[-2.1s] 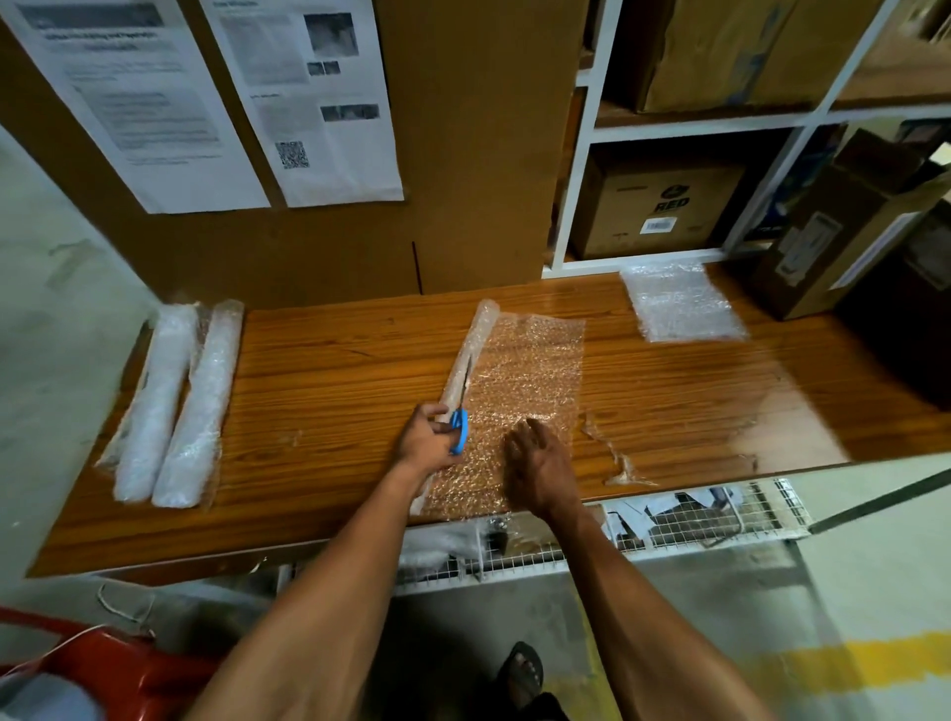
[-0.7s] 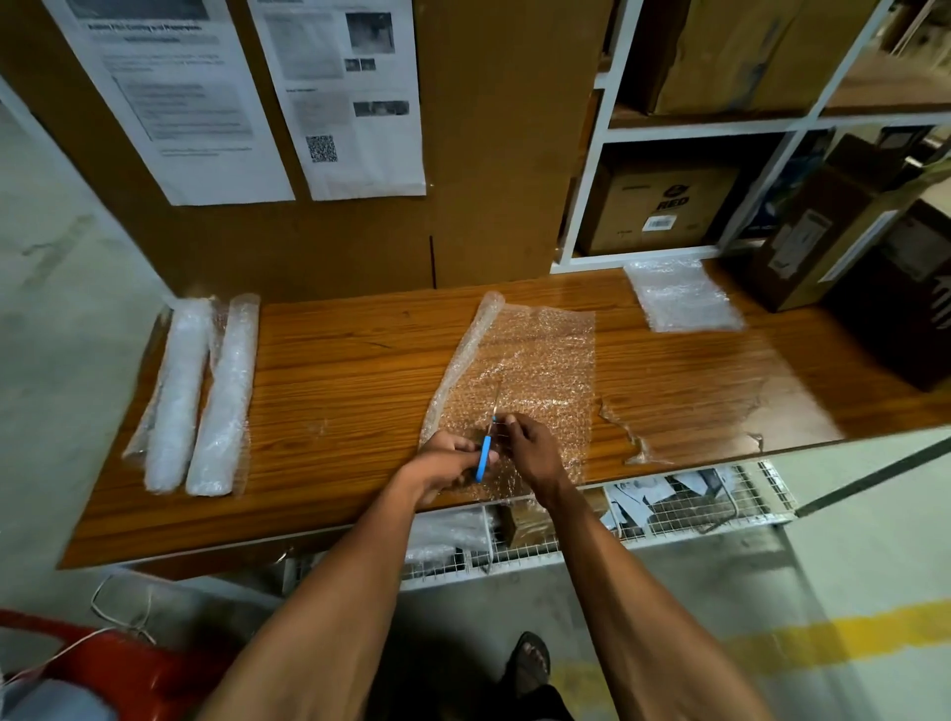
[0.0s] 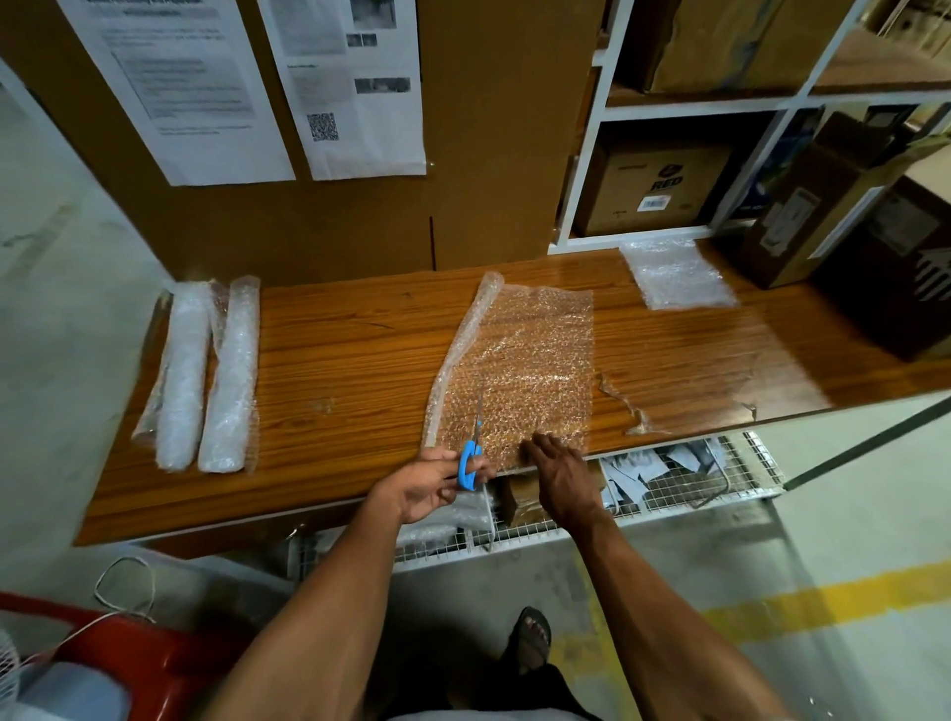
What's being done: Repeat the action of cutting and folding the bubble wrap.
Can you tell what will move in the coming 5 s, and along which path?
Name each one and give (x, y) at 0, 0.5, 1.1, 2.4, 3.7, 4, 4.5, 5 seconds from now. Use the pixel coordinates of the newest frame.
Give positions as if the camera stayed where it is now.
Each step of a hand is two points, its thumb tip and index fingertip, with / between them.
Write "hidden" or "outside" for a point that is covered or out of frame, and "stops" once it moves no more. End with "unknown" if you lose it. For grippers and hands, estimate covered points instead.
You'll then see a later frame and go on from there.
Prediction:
blue-handled scissors: (471, 452) (472, 508) (470, 496) (479, 488) (487, 461) (486, 460) (493, 441) (498, 428)
partly rolled bubble wrap sheet: (487, 372) (487, 372) (487, 372) (487, 372) (490, 370) (490, 369) (497, 363) (499, 355)
left hand: (479, 467)/(483, 470) (475, 510)/(483, 526) (482, 499)/(479, 516) (485, 498)/(488, 506) (493, 465)/(495, 477) (491, 471)/(488, 479) (502, 449)/(496, 462) (501, 434)/(503, 444)
right hand: (556, 476)/(525, 434) (535, 465)/(521, 446) (515, 475)/(512, 441) (506, 456)/(507, 450) (500, 459)/(520, 416) (498, 460)/(520, 413) (504, 440)/(516, 398) (503, 442)/(520, 392)

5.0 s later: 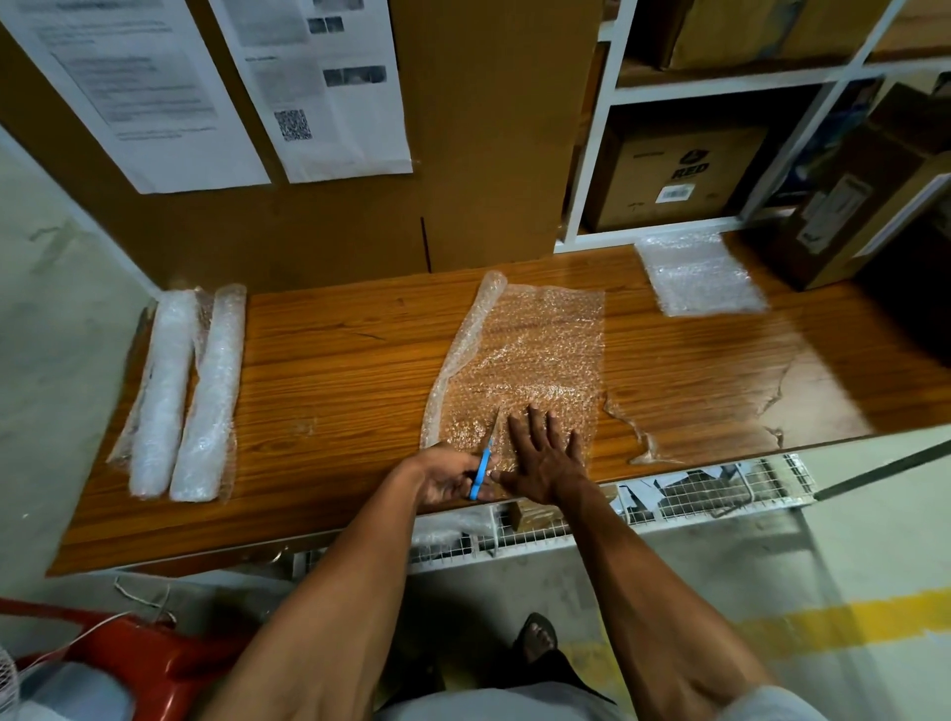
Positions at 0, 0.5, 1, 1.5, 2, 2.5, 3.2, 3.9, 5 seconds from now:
blue-handled scissors: (484, 461) (485, 458) (492, 442) (491, 436) (496, 427) (496, 420) (505, 403) (508, 382) (512, 366)
partly rolled bubble wrap sheet: (490, 375) (493, 374) (495, 369) (493, 368) (494, 363) (495, 362) (503, 365) (499, 354) (495, 341)
left hand: (488, 468)/(490, 478) (486, 472)/(487, 476) (495, 450)/(498, 459) (499, 448)/(492, 457) (509, 428)/(501, 447) (508, 433)/(498, 443) (514, 414)/(509, 424) (515, 382)/(516, 393) (519, 369)/(513, 384)
right hand: (493, 472)/(514, 414) (493, 472)/(516, 411) (492, 477)/(516, 411) (517, 421)/(530, 385) (517, 419)/(535, 383) (518, 418)/(535, 382) (519, 417)/(536, 382) (519, 417)/(538, 381) (525, 395)/(538, 360)

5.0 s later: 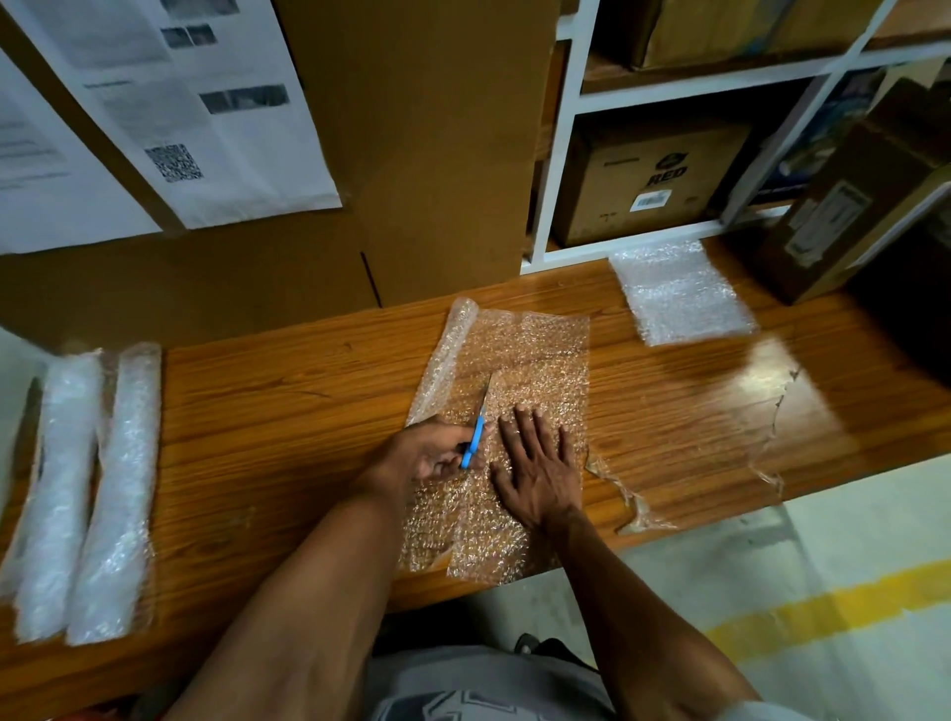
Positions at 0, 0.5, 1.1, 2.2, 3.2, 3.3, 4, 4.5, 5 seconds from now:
blue-handled scissors: (478, 428) (480, 418) (492, 399) (484, 402) (493, 380) (494, 378) (495, 364) (504, 350) (493, 336)
partly rolled bubble wrap sheet: (458, 401) (458, 396) (462, 380) (457, 385) (460, 365) (462, 362) (450, 429) (455, 414) (430, 428)
left hand: (487, 434)/(482, 448) (480, 435)/(479, 438) (489, 405)/(495, 416) (485, 416)/(485, 423) (493, 388)/(494, 394) (493, 385)/(497, 390) (498, 373)/(499, 378) (515, 348)/(510, 361) (501, 343)/(498, 350)
right hand: (495, 462)/(509, 416) (495, 461)/(509, 415) (495, 460)/(510, 416) (513, 391)/(529, 358) stops

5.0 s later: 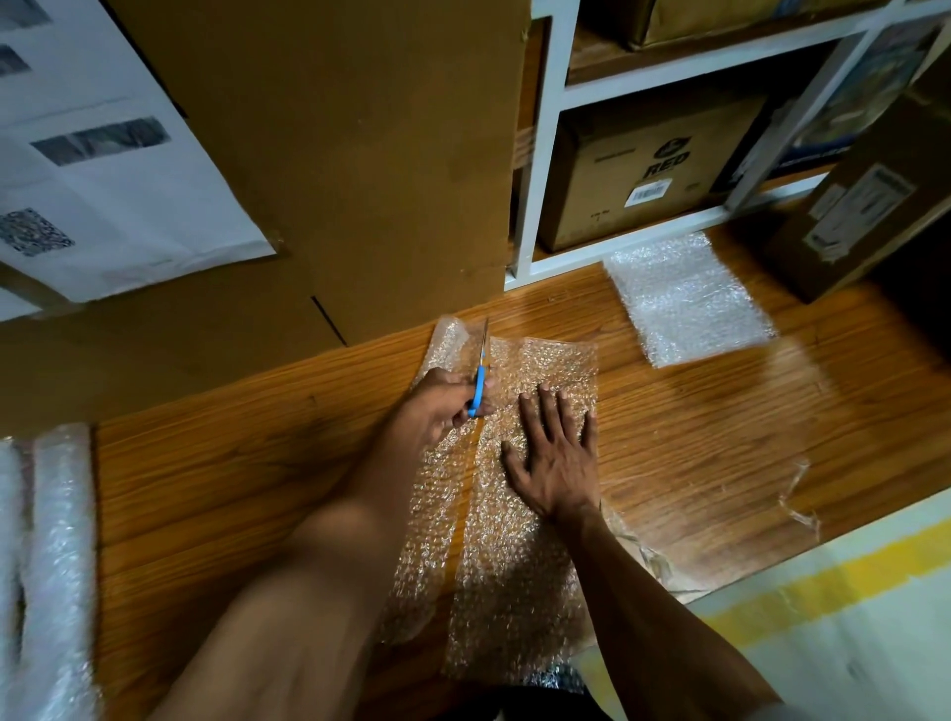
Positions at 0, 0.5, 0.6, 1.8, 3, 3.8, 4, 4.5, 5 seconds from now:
blue-handled scissors: (480, 378) (436, 423) (429, 433) (421, 465) stops
rectangular bubble wrap piece: (525, 505) (523, 512) (525, 514) (532, 512) (562, 541) (606, 484) (596, 444) (591, 406) (662, 365)
left hand: (491, 389)/(487, 394) (437, 466)/(410, 438) (420, 465)/(399, 440) (492, 479)/(484, 486) (499, 473)/(524, 456) (523, 405)/(519, 405) (519, 374)/(519, 382) (551, 360)/(544, 356) (644, 304)/(599, 286)
right hand: (507, 439)/(529, 394) (507, 444)/(530, 396) (511, 448)/(529, 399) (586, 489)/(599, 483) (652, 468)/(650, 441) (711, 381)/(698, 381) (705, 346)/(682, 354) (681, 335)/(656, 353) (718, 315)/(703, 325)

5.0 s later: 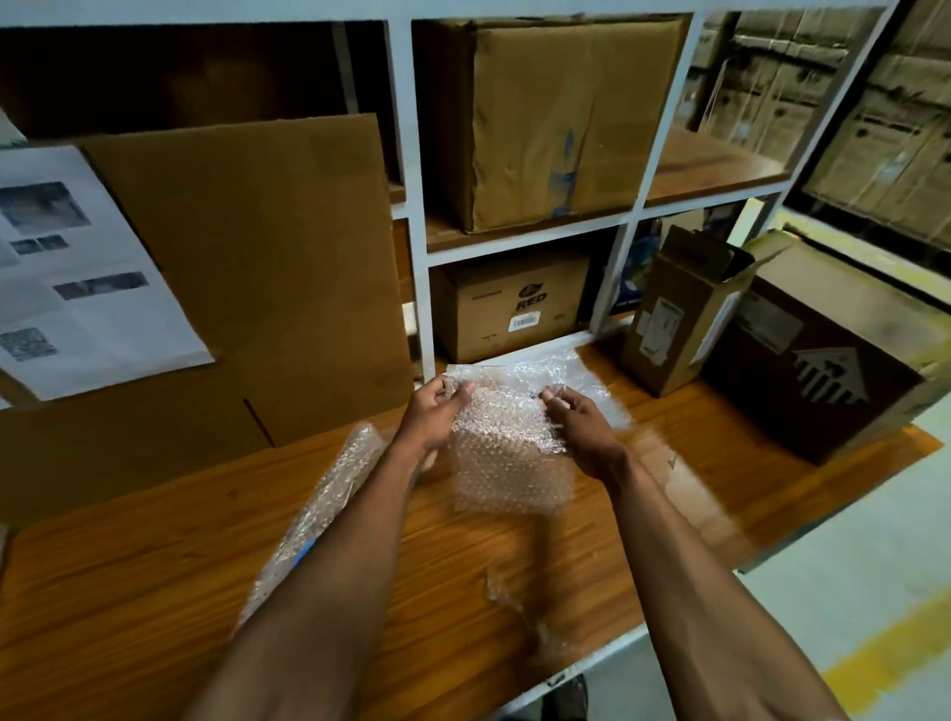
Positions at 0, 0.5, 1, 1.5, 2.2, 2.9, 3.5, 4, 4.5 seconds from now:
partly rolled bubble wrap sheet: (315, 513) (315, 513) (315, 513) (315, 513) (315, 513) (315, 513) (313, 548) (319, 576) (341, 594)
rectangular bubble wrap piece: (508, 434) (562, 394) (561, 390) (561, 397) (554, 401) (563, 396) stops
left hand: (480, 385)/(460, 378) (547, 375)/(513, 371) (537, 375)/(511, 371) (529, 372)/(519, 381) (553, 385)/(528, 365) (490, 422)/(485, 419) (312, 554)/(317, 535) (292, 589)/(294, 568) (271, 602)/(261, 603)
right hand: (540, 394)/(534, 402) (593, 364)/(583, 370) (585, 358)/(584, 359) (580, 356)/(586, 348) (562, 378)/(564, 358) (530, 423)/(528, 411) (365, 548)/(371, 538) (348, 584)/(354, 550) (402, 550)/(386, 575)

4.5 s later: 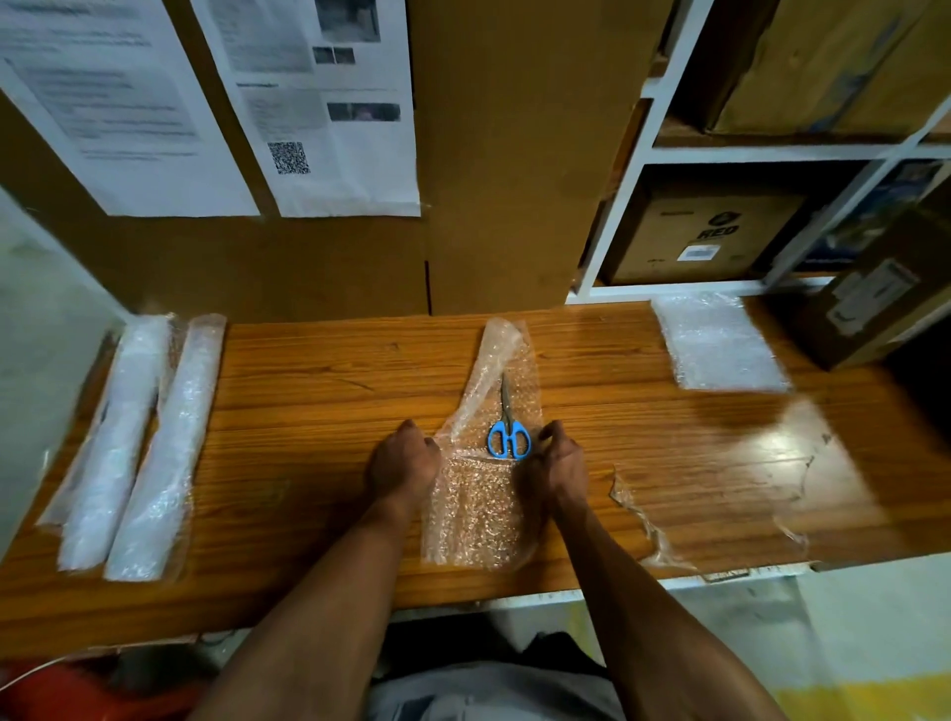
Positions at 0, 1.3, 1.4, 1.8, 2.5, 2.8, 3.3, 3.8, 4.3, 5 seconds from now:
blue-handled scissors: (507, 427) (507, 427) (507, 427) (516, 435) (516, 417) (535, 422) (573, 423) (594, 459) (572, 454) (484, 437)
partly rolled bubble wrap sheet: (484, 453) (483, 456) (485, 455) (485, 458) (483, 455) (492, 459) (465, 438) (449, 423) (442, 427) (417, 424)
left hand: (427, 441)/(416, 440) (435, 552)/(420, 513) (421, 540)/(404, 505) (465, 480)/(467, 431) (446, 433)/(453, 387) (478, 439)/(465, 396) (451, 445)/(487, 397) (431, 467)/(457, 411) (405, 470)/(433, 413) (468, 461)/(467, 456)
right hand: (548, 434)/(533, 450) (542, 563)/(541, 507) (546, 551)/(547, 501) (506, 496)/(517, 435) (502, 442)/(522, 420) (527, 446)/(551, 417) (562, 465)/(584, 429) (545, 456)/(559, 426) (584, 462)/(594, 443) (490, 413)/(476, 410)

